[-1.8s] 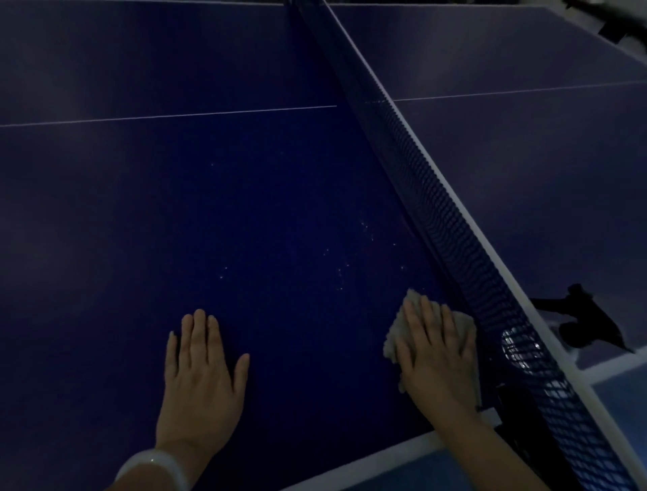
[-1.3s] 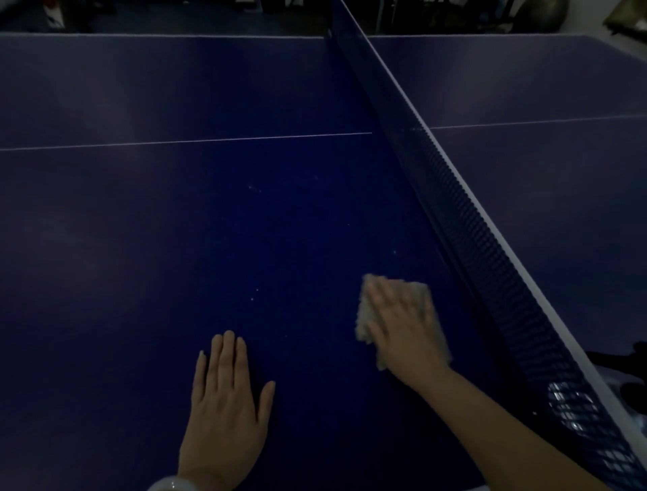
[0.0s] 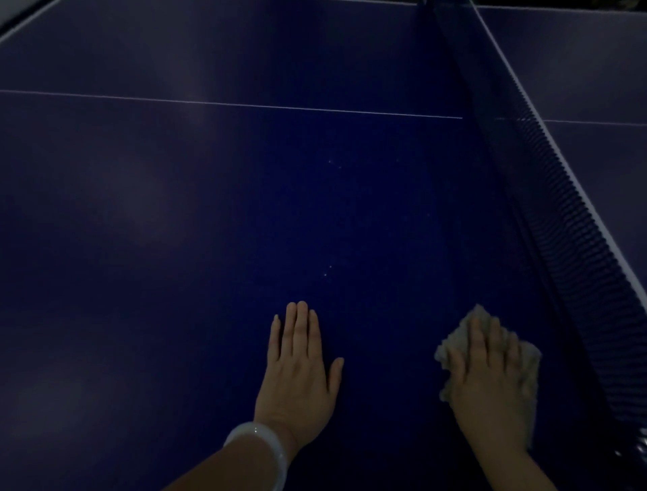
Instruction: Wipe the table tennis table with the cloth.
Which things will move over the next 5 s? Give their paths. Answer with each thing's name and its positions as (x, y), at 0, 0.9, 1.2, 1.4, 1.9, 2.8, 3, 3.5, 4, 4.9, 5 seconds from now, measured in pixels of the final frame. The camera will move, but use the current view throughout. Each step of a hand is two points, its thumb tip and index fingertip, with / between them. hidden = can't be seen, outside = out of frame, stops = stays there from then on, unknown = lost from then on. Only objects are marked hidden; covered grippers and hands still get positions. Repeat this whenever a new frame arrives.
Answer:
grey cleaning cloth: (490, 364) (363, 329) (421, 264) (355, 297) (428, 274) (438, 234) (439, 233) (484, 203) (464, 186) (353, 131) (318, 141)
left hand: (340, 355)/(310, 314) (248, 292)/(226, 261) (247, 291)/(226, 261) (245, 290)/(225, 260) (247, 290)/(226, 260) (266, 281)/(248, 267) (339, 226)/(320, 209) (360, 202)/(332, 186) (359, 202)/(331, 188) (358, 209)/(332, 193) (359, 203)/(333, 185)
right hand: (453, 357)/(484, 322) (333, 325)/(359, 288) (395, 257)/(418, 229) (328, 292)/(351, 262) (402, 266)/(426, 239) (416, 225)/(431, 204) (417, 225)/(433, 204) (461, 196)/(483, 179) (443, 185)/(448, 160) (331, 147)/(339, 107) (297, 149)/(296, 119)

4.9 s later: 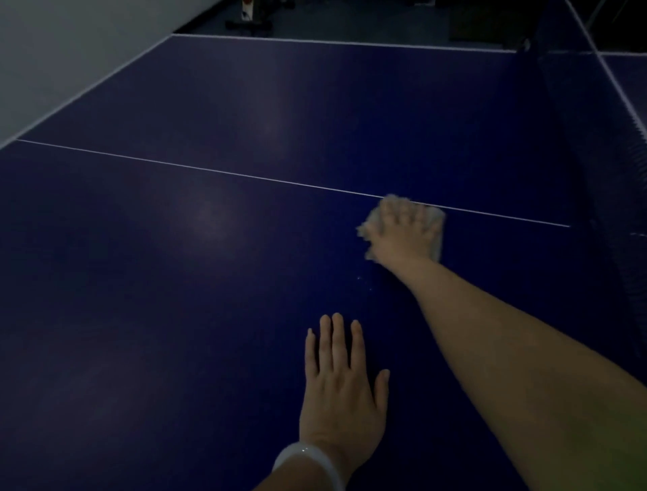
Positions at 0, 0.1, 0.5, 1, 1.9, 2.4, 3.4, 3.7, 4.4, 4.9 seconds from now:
grey cleaning cloth: (402, 230) (353, 239) (558, 306) (562, 354) (306, 390) (315, 280) (498, 481) outside outside outside
left hand: (384, 372)/(353, 329) (385, 368)/(355, 323) (386, 369)/(355, 325) (383, 370)/(352, 322) (180, 396)/(172, 344) (177, 399)/(171, 346) (182, 394)/(174, 347) (182, 405)/(171, 359) outside outside
right hand: (369, 246)/(388, 197) (323, 248)/(329, 210) (512, 289)/(559, 267) (510, 343)/(558, 305) (272, 402)/(271, 348) (282, 312)/(300, 253) (448, 455)/(500, 417) (443, 469)/(481, 430) outside outside

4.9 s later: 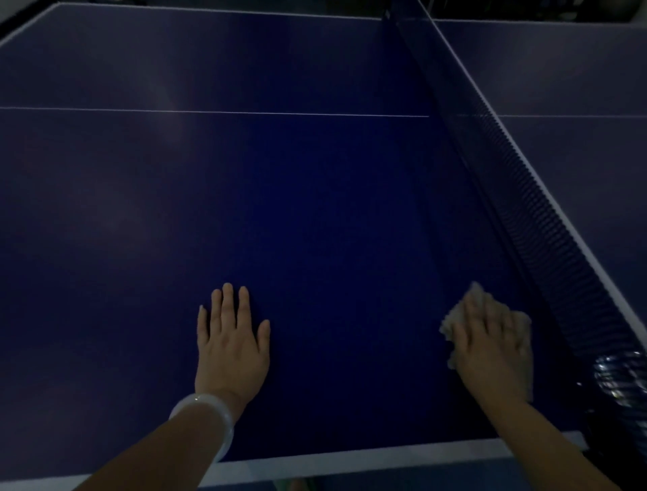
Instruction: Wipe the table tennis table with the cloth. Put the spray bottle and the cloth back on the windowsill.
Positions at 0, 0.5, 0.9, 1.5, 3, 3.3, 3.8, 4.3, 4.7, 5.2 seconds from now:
grey cleaning cloth: (488, 332) (475, 368) (310, 386) (175, 402) (211, 446) (300, 458) outside outside outside outside
left hand: (262, 319)/(237, 287) (262, 320)/(239, 287) (259, 323)/(246, 289) (41, 379)/(25, 345) (50, 394)/(31, 355) (74, 455)/(46, 412) outside outside outside outside
right hand: (449, 338)/(484, 291) (435, 382)/(464, 325) (277, 388)/(298, 346) (130, 428)/(150, 363) (178, 452)/(184, 402) outside/(301, 438) outside outside outside outside

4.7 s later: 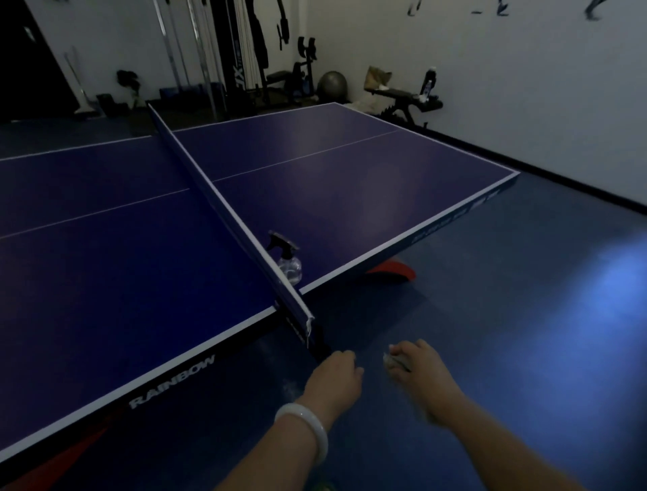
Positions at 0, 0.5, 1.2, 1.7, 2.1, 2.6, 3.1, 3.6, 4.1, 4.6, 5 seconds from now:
grey cleaning cloth: (398, 371) (392, 284) (344, 252) (340, 242) (386, 227) (530, 232) outside outside outside outside outside
clear spray bottle with black trigger: (287, 261) (287, 261) (286, 264) (292, 255) (350, 241) (478, 239) (610, 246) outside outside outside outside
left hand: (361, 363)/(355, 362) (356, 286)/(347, 282) (309, 255)/(277, 258) (307, 235)/(299, 240) (362, 220)/(358, 225) (501, 222)/(492, 225) (641, 237)/(633, 233) outside outside outside outside
right hand: (390, 366)/(390, 353) (386, 282)/(382, 274) (335, 247)/(329, 242) (330, 237)/(327, 234) (378, 221)/(377, 218) (523, 225)/(524, 224) outside outside outside outside outside

